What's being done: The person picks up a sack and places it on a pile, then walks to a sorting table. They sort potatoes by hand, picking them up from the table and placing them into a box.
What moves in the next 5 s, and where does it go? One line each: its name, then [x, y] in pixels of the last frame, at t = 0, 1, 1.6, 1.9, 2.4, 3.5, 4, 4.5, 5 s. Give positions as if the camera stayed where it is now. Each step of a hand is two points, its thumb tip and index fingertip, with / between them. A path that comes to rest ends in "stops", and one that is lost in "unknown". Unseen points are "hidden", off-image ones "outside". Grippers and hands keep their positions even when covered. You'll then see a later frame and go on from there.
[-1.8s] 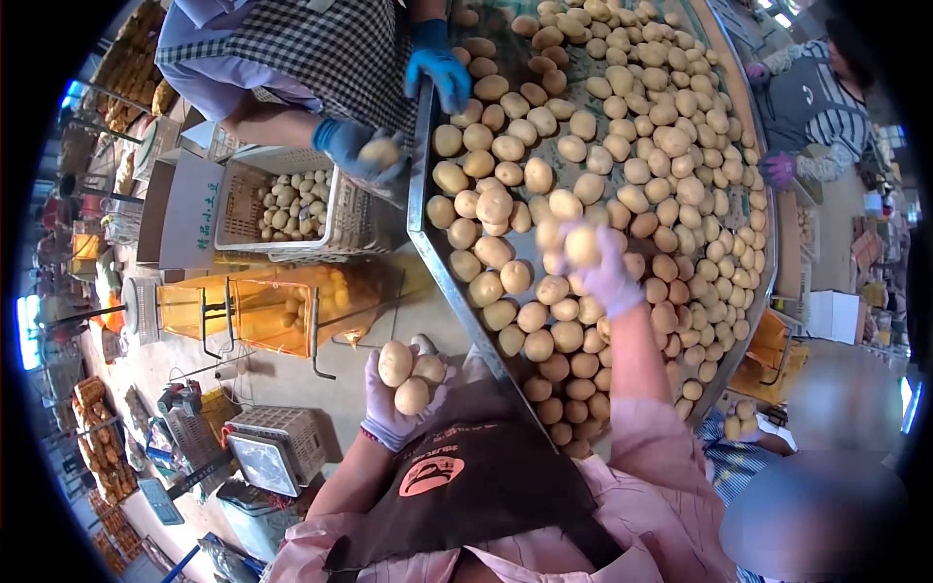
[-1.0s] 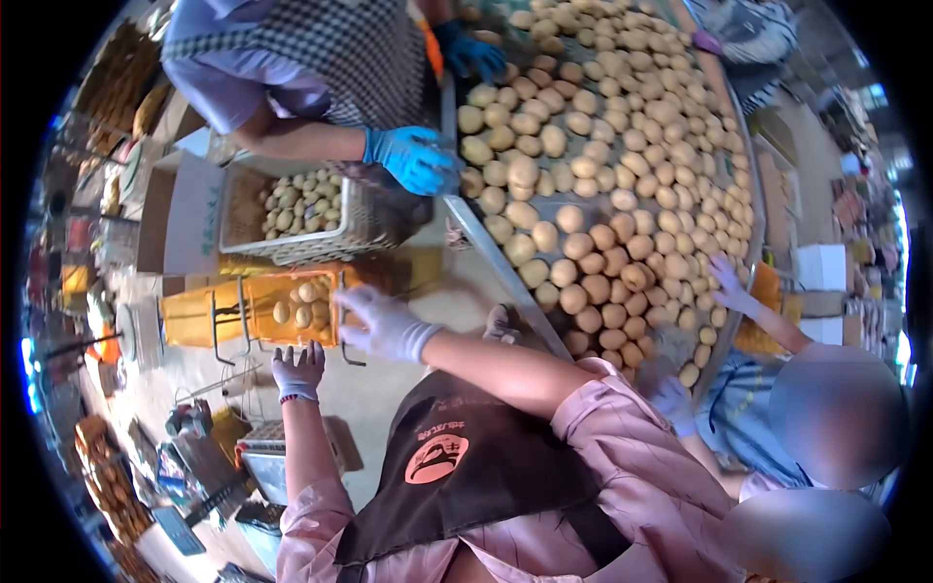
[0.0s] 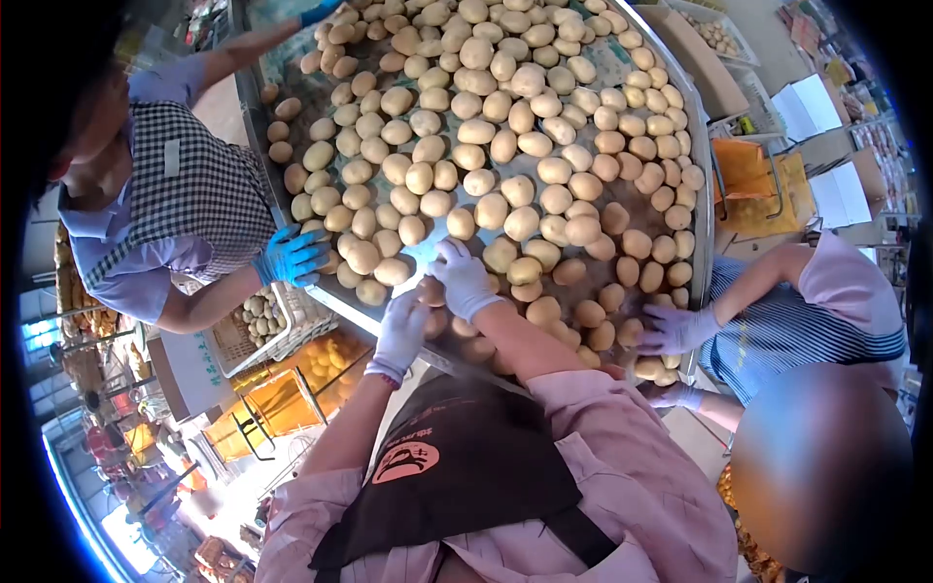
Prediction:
handful of potatoes: hidden [433, 350] [407, 376] [395, 378] [370, 402] [285, 407] hidden hidden hidden
left hand: [431, 316]/[425, 290] [407, 312]/[445, 310] [374, 346]/[411, 338] [357, 351]/[394, 341] [332, 384]/[364, 373] [284, 440]/[290, 418] [311, 346]/[320, 332] [428, 294]/[408, 264] [476, 268]/[480, 243]
right hand: [437, 282]/[428, 267] [456, 294]/[457, 280] [488, 190]/[498, 164] [459, 200]/[466, 172] [361, 328]/[356, 311] [288, 460]/[283, 449] [519, 363]/[528, 356] [604, 320]/[619, 295] [522, 364]/[533, 342]

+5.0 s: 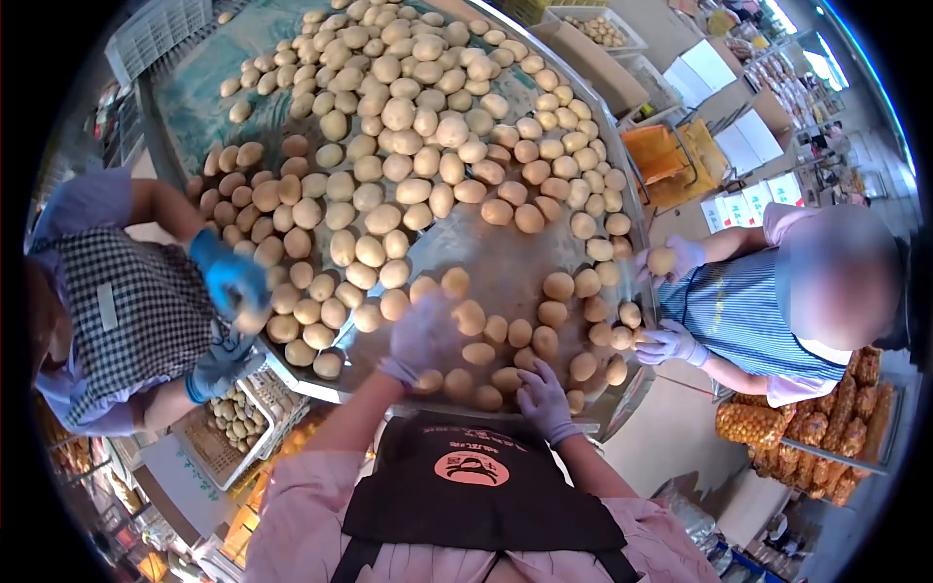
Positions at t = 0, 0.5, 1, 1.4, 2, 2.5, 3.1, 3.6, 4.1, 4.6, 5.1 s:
handful of potatoes: hidden hidden hidden [467, 298] [389, 276] [342, 229] [373, 281] [357, 316] [348, 332] [355, 329] [382, 414]
round potato: hidden hidden hidden hidden hidden hidden hidden hidden hidden [490, 274] [383, 403]
left hand: [459, 324]/[455, 300] [390, 201]/[382, 185] [414, 226]/[407, 214] [464, 287]/[473, 285] [354, 260]/[405, 250] [300, 210]/[349, 194] [329, 259]/[378, 254] [309, 295]/[362, 284] [303, 318]/[353, 303] [316, 313]/[355, 301] [328, 411]/[379, 381]
right hand: [518, 393]/[520, 371] [537, 272]/[539, 257] [481, 177]/[492, 158] [497, 222]/[504, 205] [406, 144]/[411, 103] [408, 160]/[405, 147] [371, 132]/[362, 115] [433, 246]/[438, 214] [448, 141]/[447, 114] [486, 291]/[488, 256] [386, 427]/[376, 389]

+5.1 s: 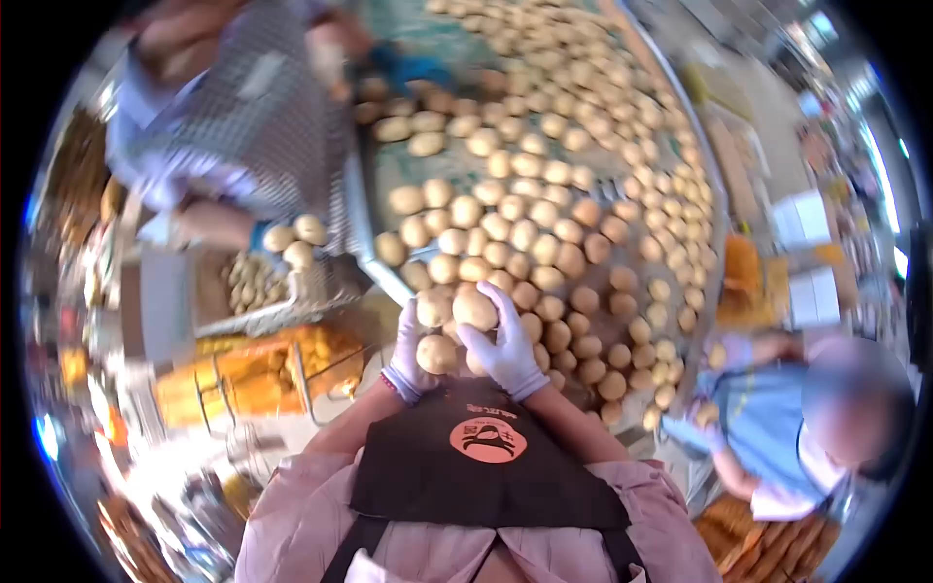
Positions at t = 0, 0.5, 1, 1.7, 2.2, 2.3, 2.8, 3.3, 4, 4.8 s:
handful of potatoes: [442, 331] [295, 429] [289, 401] hidden hidden hidden hidden hidden hidden hidden
round potato: [475, 308] [449, 362] [519, 375] hidden hidden hidden hidden hidden hidden hidden
handful of potatoes: hidden hidden hidden [449, 327] [466, 309] [470, 304] [487, 286] [462, 312] [377, 415] [390, 417]
large round potato: hidden hidden hidden hidden hidden hidden [569, 290] [501, 333] [409, 431] [435, 422]
left hand: [403, 294]/[466, 297] [257, 441]/[277, 404] [378, 342]/[369, 324] [447, 301]/[456, 302] [489, 303]/[487, 296] [490, 303]/[486, 300] [491, 258]/[506, 265] [442, 274]/[489, 277] [341, 402]/[371, 384] [351, 407]/[388, 392]
right hand: [463, 332]/[478, 292] [450, 366]/[452, 338] [510, 387]/[524, 360] [558, 261]/[570, 243] [609, 261]/[611, 257] [604, 250]/[615, 242] [586, 257]/[588, 246] [510, 292]/[513, 268] [406, 442]/[391, 408] [467, 398]/[400, 411]

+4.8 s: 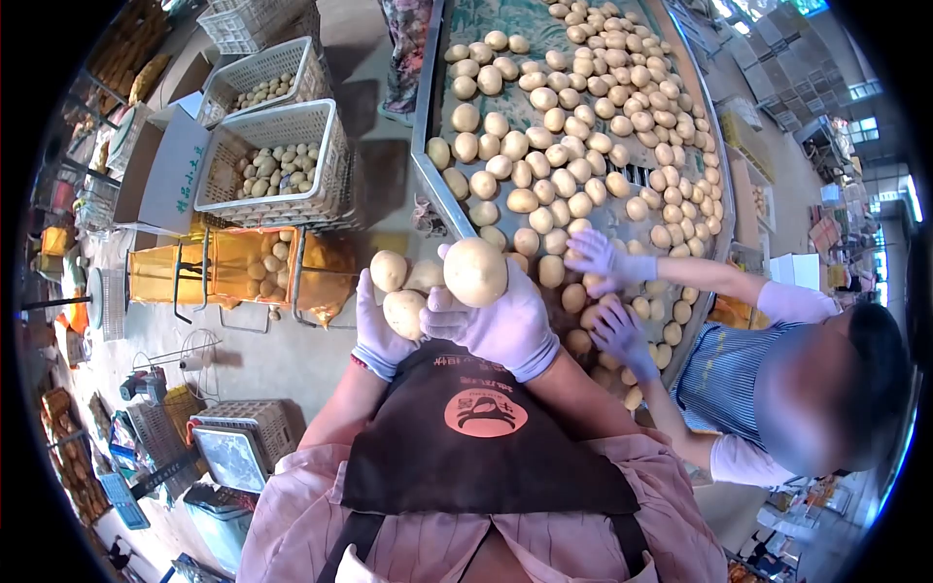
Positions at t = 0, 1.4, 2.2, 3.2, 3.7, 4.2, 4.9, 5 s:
handful of potatoes: [404, 289] [429, 281] [416, 281] [448, 290] [393, 279] [274, 233] hidden hidden
large round potato: [475, 271] [507, 275] [489, 267] [481, 261] hidden hidden hidden hidden
left hand: [365, 268]/[413, 258] [384, 251]/[432, 250] [371, 251]/[429, 253] [454, 279]/[461, 247] [361, 249]/[403, 252] [308, 229]/[308, 225] [520, 147]/[511, 136] [529, 166]/[526, 150]
right hand: [516, 252]/[442, 249] [545, 242]/[487, 255] [529, 231]/[473, 254] [486, 291]/[491, 227] [466, 285]/[467, 236] [514, 266]/[517, 242] [548, 138]/[548, 124] [555, 165]/[552, 146]

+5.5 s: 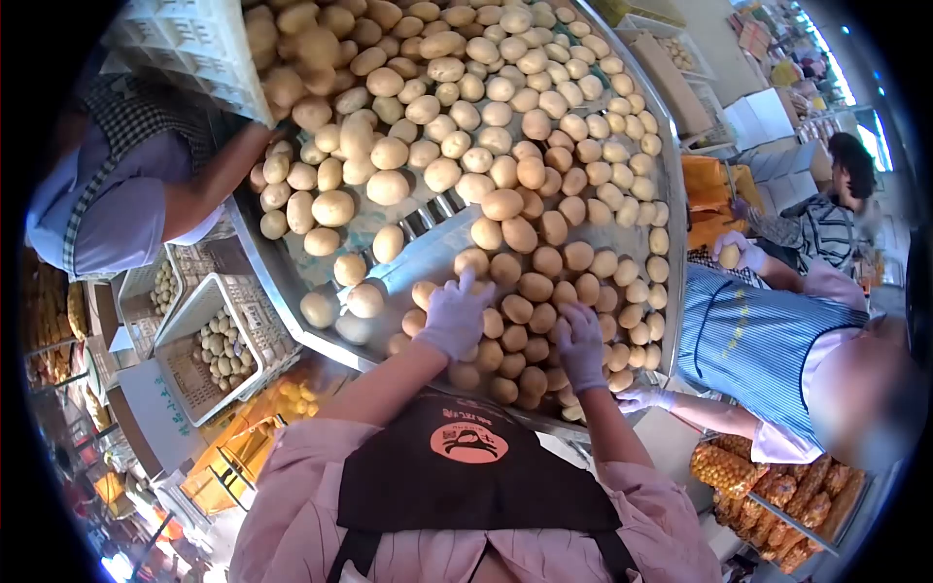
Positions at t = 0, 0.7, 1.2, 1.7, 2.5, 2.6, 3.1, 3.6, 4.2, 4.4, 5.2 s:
handful of potatoes: hidden hidden [452, 348] [397, 431] [425, 476] [420, 475] [388, 481] [364, 474] [291, 499] [265, 452] hidden
left hand: [481, 314]/[484, 289] [471, 337]/[471, 326] [462, 357]/[452, 326] [355, 416]/[398, 407] [382, 468]/[421, 452] [377, 469]/[416, 452] [344, 475]/[381, 460] [318, 465]/[348, 445] [274, 512]/[274, 484] [264, 482]/[271, 466] [445, 317]/[432, 282]
right hand: [555, 322]/[558, 308] [464, 282]/[473, 273] [476, 311]/[480, 292] [579, 314]/[580, 297] [544, 310]/[540, 280] [545, 314]/[542, 281] [545, 221]/[554, 194] [368, 448]/[348, 414] [325, 471]/[317, 454] [343, 413]/[330, 394] [399, 204]/[401, 183]

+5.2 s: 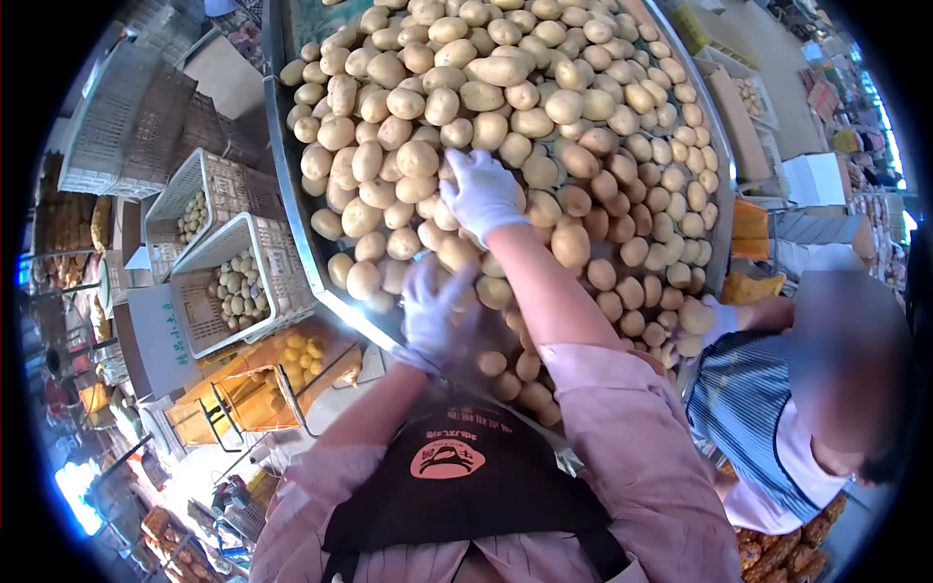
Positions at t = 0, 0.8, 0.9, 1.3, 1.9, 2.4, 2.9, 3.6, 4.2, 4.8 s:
handful of potatoes: hidden hidden hidden [416, 359] [433, 301] [474, 360] [422, 358] [357, 391] [268, 446] hidden
large oblong potato: hidden [508, 246] [508, 246] [508, 246] [508, 246] [468, 368] [428, 349] [379, 373] [281, 423] hidden
pair of potatoes: hidden hidden hidden hidden hidden hidden hidden [442, 321] [277, 436] hidden
left hand: [472, 307]/[467, 269] [398, 216]/[384, 199] [394, 257]/[402, 257] [390, 333]/[420, 329] [413, 265]/[447, 269] [444, 312]/[496, 327] [462, 372]/[465, 339] [314, 366]/[358, 359] [244, 451]/[251, 429] [306, 350]/[298, 336]
right hand: [451, 183]/[456, 162] [568, 348]/[578, 326] [547, 357]/[554, 327] [464, 288]/[469, 259] [473, 297]/[485, 269] [599, 323]/[613, 307] [562, 314]/[562, 299] [436, 337]/[459, 303] [260, 445]/[268, 429] [477, 357]/[468, 331]

